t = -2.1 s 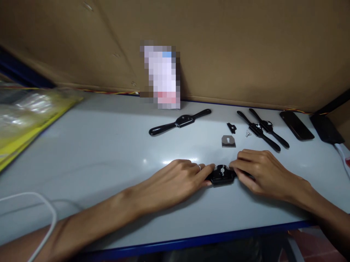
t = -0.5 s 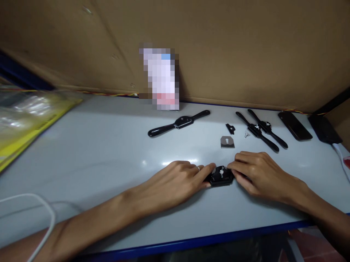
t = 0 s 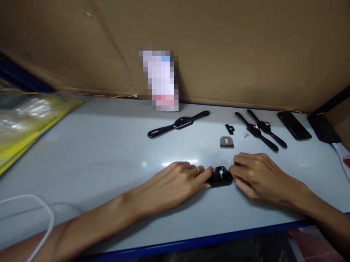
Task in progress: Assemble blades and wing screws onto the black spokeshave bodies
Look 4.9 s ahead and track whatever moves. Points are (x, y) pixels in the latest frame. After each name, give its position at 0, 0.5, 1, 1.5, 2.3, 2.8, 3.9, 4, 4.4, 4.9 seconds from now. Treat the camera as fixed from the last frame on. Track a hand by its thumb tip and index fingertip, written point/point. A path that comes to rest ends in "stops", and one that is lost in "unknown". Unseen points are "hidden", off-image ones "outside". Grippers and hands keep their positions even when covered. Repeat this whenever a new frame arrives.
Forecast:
black spokeshave: (220, 178) (221, 178) (220, 178) (220, 178) (220, 179) (220, 178) (220, 191) stops
left hand: (206, 182)/(207, 175) (206, 183)/(208, 175) (206, 182)/(208, 174) (207, 183)/(208, 174) (207, 183)/(208, 174) (206, 183)/(207, 175) (202, 179)/(217, 175) stops
right hand: (238, 174)/(237, 179) (236, 174)/(228, 176) (235, 173)/(226, 175) (234, 174)/(226, 178) (234, 173)/(216, 171) (235, 167)/(220, 162) (226, 186)/(218, 182) (226, 186)/(218, 182) (224, 186)/(219, 183) (224, 185)/(221, 184)

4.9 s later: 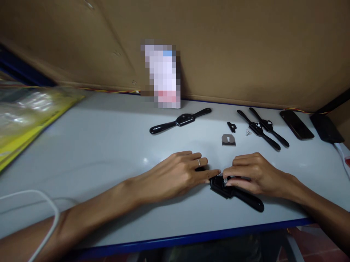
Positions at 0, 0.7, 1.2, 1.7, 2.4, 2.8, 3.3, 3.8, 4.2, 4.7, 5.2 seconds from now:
black spokeshave: (221, 187) (221, 186) (223, 182) (223, 181) (222, 180) (247, 177) (255, 141) (253, 134) (253, 132) stops
black spokeshave: (185, 119) (185, 119) (185, 119) (185, 119) (185, 119) (185, 119) (185, 119) (185, 121) (186, 120) (222, 178) (221, 178)
slotted steel blade: (229, 140) (229, 140) (229, 140) (229, 140) (229, 140) (229, 140) (229, 140) (229, 140) (229, 140) (229, 140) (220, 149)
left hand: (203, 174)/(219, 172) (201, 174)/(219, 171) (205, 176)/(220, 168) (206, 174)/(220, 168) (211, 176)/(218, 166) (208, 176)/(217, 163) (196, 147)/(202, 139) (176, 126)/(176, 121) (174, 127)/(176, 125) (201, 175)/(211, 176) (194, 178)/(207, 179)
right hand: (226, 182)/(223, 181) (226, 181)/(224, 180) (238, 153)/(232, 147) (239, 140)/(235, 125) (219, 188)/(222, 174) (256, 182)/(250, 176) (256, 146)/(260, 142) (258, 143)/(257, 140) (259, 139)/(260, 139) (258, 134)/(258, 132) (228, 158)/(218, 151)

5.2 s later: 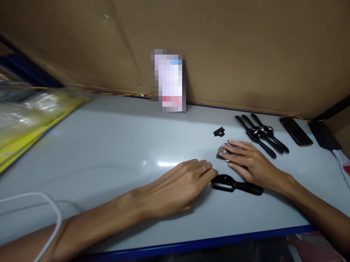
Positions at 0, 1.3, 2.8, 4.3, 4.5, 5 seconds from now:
slotted steel blade: (222, 154) (237, 154) (229, 177) stops
small black cap plate: (219, 132) (219, 132) (219, 132) (230, 154) (233, 151) (233, 147)
left hand: (197, 182)/(210, 184) (200, 179)/(209, 182) (211, 183)/(213, 180) stops
right hand: (231, 163)/(220, 156) (237, 156)/(244, 152) (226, 173)/(229, 177) (234, 155)/(231, 156) (233, 152)/(234, 148) (232, 152)/(239, 148)

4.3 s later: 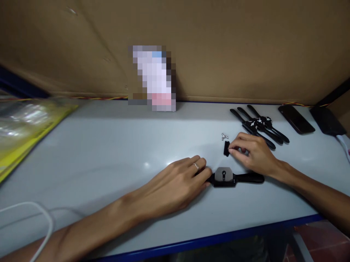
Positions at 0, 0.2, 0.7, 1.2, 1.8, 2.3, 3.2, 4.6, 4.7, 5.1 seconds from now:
small black cap plate: (227, 148) (230, 145) (230, 142) (233, 142) (224, 177) (221, 175) stops
silver wing screw: (225, 136) (225, 136) (225, 136) (225, 136) (225, 136) (226, 146) (228, 170) (222, 169) stops
left hand: (208, 180)/(207, 179) (208, 179)/(207, 178) (207, 179)/(208, 178) (208, 179)/(207, 178) (207, 179)/(206, 178) (208, 179)/(205, 181) (205, 177)/(202, 182) stops
right hand: (231, 149)/(229, 151) (230, 147)/(231, 142) (229, 147)/(236, 142) (237, 139)/(239, 147) (225, 166)/(227, 172) (239, 144)/(224, 143) (227, 165)/(227, 169) (225, 165)/(226, 171) (225, 166)/(225, 171) (227, 167)/(227, 173)

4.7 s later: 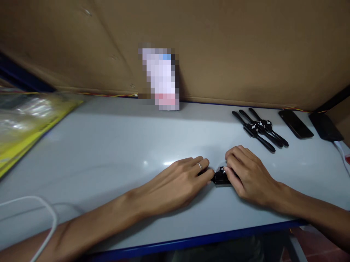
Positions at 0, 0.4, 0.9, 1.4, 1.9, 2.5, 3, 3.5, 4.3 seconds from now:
left hand: (202, 175)/(203, 184) (204, 176)/(203, 183) (205, 175)/(205, 183) (201, 174)/(204, 183) (202, 175)/(203, 185) (193, 177)/(203, 186) (196, 176)/(204, 185) (194, 176)/(202, 184) (193, 177)/(202, 184)
right hand: (227, 166)/(226, 171) (228, 168)/(228, 173) (230, 165)/(227, 170) (225, 165)/(226, 172) (231, 172)/(232, 180) (220, 170)/(228, 173) (224, 164)/(229, 172) (222, 173)/(227, 179) (223, 174)/(228, 179)

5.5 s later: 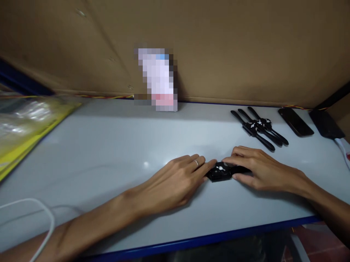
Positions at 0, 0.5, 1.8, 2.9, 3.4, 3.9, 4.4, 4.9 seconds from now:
left hand: (201, 175)/(216, 165) (206, 175)/(211, 171) (202, 176)/(209, 172) (198, 175)/(208, 172) (197, 173)/(204, 176) (198, 174)/(207, 175) (202, 175)/(210, 170) (203, 174)/(215, 165)
right hand: (236, 174)/(223, 169) (237, 172)/(229, 168) (237, 166)/(230, 171) (236, 169)/(228, 167) (240, 171)/(235, 174) (237, 173)/(225, 166) (237, 173)/(226, 168) (238, 172)/(229, 171)

